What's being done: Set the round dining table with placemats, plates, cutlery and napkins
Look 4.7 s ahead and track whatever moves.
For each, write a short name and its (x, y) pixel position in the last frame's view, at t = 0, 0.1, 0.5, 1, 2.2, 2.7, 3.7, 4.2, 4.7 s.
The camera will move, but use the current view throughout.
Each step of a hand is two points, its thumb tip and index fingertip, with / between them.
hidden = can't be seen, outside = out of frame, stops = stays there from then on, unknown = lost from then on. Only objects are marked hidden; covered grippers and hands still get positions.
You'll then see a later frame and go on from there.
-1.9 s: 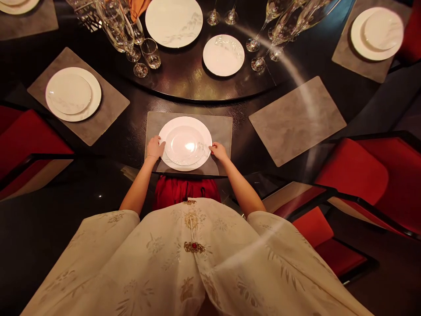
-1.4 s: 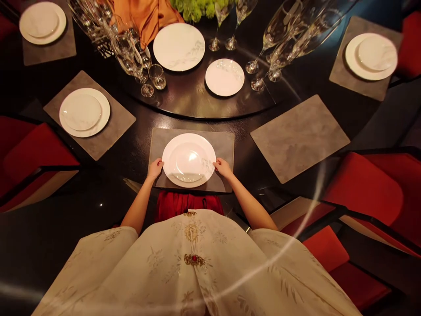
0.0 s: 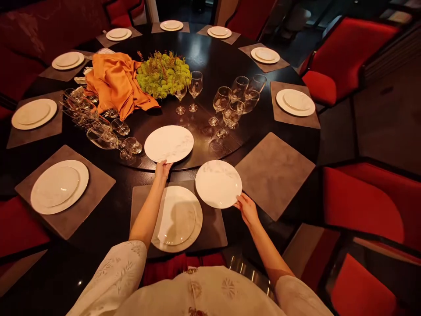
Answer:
large white plate: (169, 144) (178, 157) (243, 186) (290, 173) (286, 174) (287, 174) (282, 177) (284, 177) (290, 177)
small white plate: (218, 183) (234, 206) (311, 217) (415, 217) (288, 172) stops
left hand: (167, 161)/(164, 154) (173, 175)/(170, 168) (229, 205)/(225, 196) (284, 192)/(272, 184) (276, 188)/(278, 191) (276, 190)/(277, 194) (271, 198)/(265, 199) (273, 194)/(270, 194) (269, 223)/(266, 220)
right hand: (236, 196)/(235, 194) (254, 221)/(252, 216) (328, 243)/(326, 236) outside (272, 172)/(269, 173) (293, 163)/(289, 163) (290, 164)/(284, 164) (291, 166)/(287, 167) (278, 172)/(271, 174)

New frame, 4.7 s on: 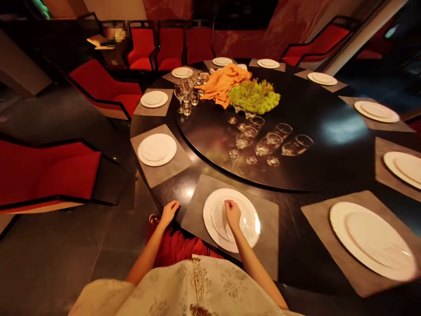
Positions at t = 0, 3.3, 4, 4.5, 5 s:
right hand: (228, 203)/(225, 202) (220, 75)/(219, 78) (218, 73)/(217, 77) (221, 73)/(218, 78) (221, 71)/(218, 76)

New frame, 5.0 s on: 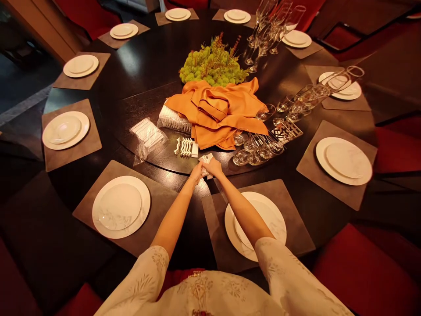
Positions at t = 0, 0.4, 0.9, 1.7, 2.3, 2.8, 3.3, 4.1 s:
bunch of white chopstick rests: (205, 165) (194, 191) (137, 279) (136, 287) (167, 251) (226, 255) (234, 259) (226, 272)
white chopstick rest: hidden (205, 184) (166, 205) (160, 204) (158, 207) stops
white chopstick rest: hidden hidden hidden hidden hidden (280, 212) (284, 202) (278, 204)
left hand: (201, 161)/(207, 163) (192, 182)/(199, 180) (131, 272)/(137, 262) (126, 282)/(133, 271) (160, 244)/(165, 233) (227, 249)/(224, 238) (235, 254)/(229, 244) (224, 270)/(225, 260)
right hand: (201, 162)/(210, 161) (205, 181)/(203, 184) (168, 204)/(170, 205) (166, 210)/(164, 203) (184, 269)/(181, 256) (293, 219)/(291, 214) (290, 207)/(286, 200) (289, 207)/(282, 201)

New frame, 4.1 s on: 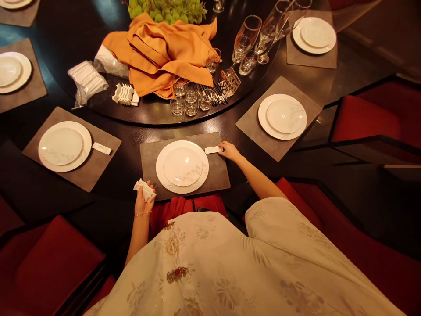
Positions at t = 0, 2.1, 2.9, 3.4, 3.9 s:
bunch of white chopstick rests: (145, 190) (48, 144) (54, 206) outside outside
bunch of white chopstick rests: (126, 95) hidden (47, 195) hidden hidden
white chopstick rest: (212, 150) (222, 144) stops
left hand: (141, 187)/(144, 181) (45, 138)/(49, 141) (38, 202)/(46, 190) outside/(1, 207) outside

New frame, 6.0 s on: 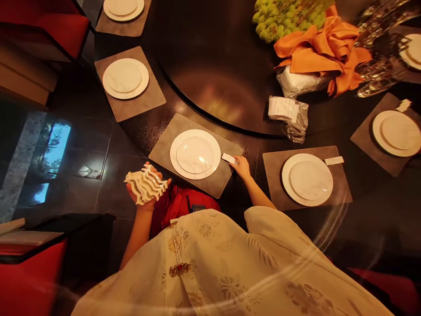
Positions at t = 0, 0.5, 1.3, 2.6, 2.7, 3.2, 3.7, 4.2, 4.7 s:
bunch of white chopstick rests: (147, 184) (128, 156) (67, 125) (62, 48) (56, 36) (42, 8) outside outside outside
white chopstick rest: (228, 158) (237, 159) (237, 159) (237, 159) (237, 159) (237, 159) (237, 159) (237, 159) hidden
white chopstick rest: hidden hidden (146, 102) (160, 101) stops
white chopstick rest: hidden hidden hidden hidden hidden (71, 26) (143, 39) (146, 43) (143, 36)
left hand: (130, 179)/(145, 169) (111, 151)/(127, 141) (53, 116)/(72, 113) (52, 35)/(71, 41) (51, 28)/(70, 36) outside/(55, 5) outside outside outside
right hand: (230, 163)/(232, 158) (167, 144)/(168, 141) (144, 98)/(148, 104) (69, 35)/(78, 45) (56, 31)/(64, 39) outside/(53, 3) (134, 22)/(134, 28) (137, 23)/(139, 32) (137, 7)/(140, 17)

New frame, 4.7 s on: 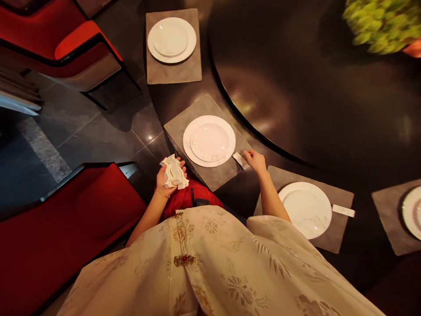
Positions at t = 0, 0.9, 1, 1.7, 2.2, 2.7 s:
bunch of white chopstick rests: (174, 172) (117, 110) (113, 100) (106, 26) (115, 12) outside
white chopstick rest: hidden (138, 97) (148, 85) (191, 73) (190, 74) (195, 72)
left hand: (166, 163)/(177, 158) (114, 102)/(124, 100) (110, 92)/(120, 91) (105, 15)/(114, 20) (116, 3)/(124, 8) outside
right hand: (242, 152)/(243, 155) (137, 92)/(142, 99) (147, 80)/(151, 85) (186, 70)/(188, 70) (187, 69)/(188, 70) outside

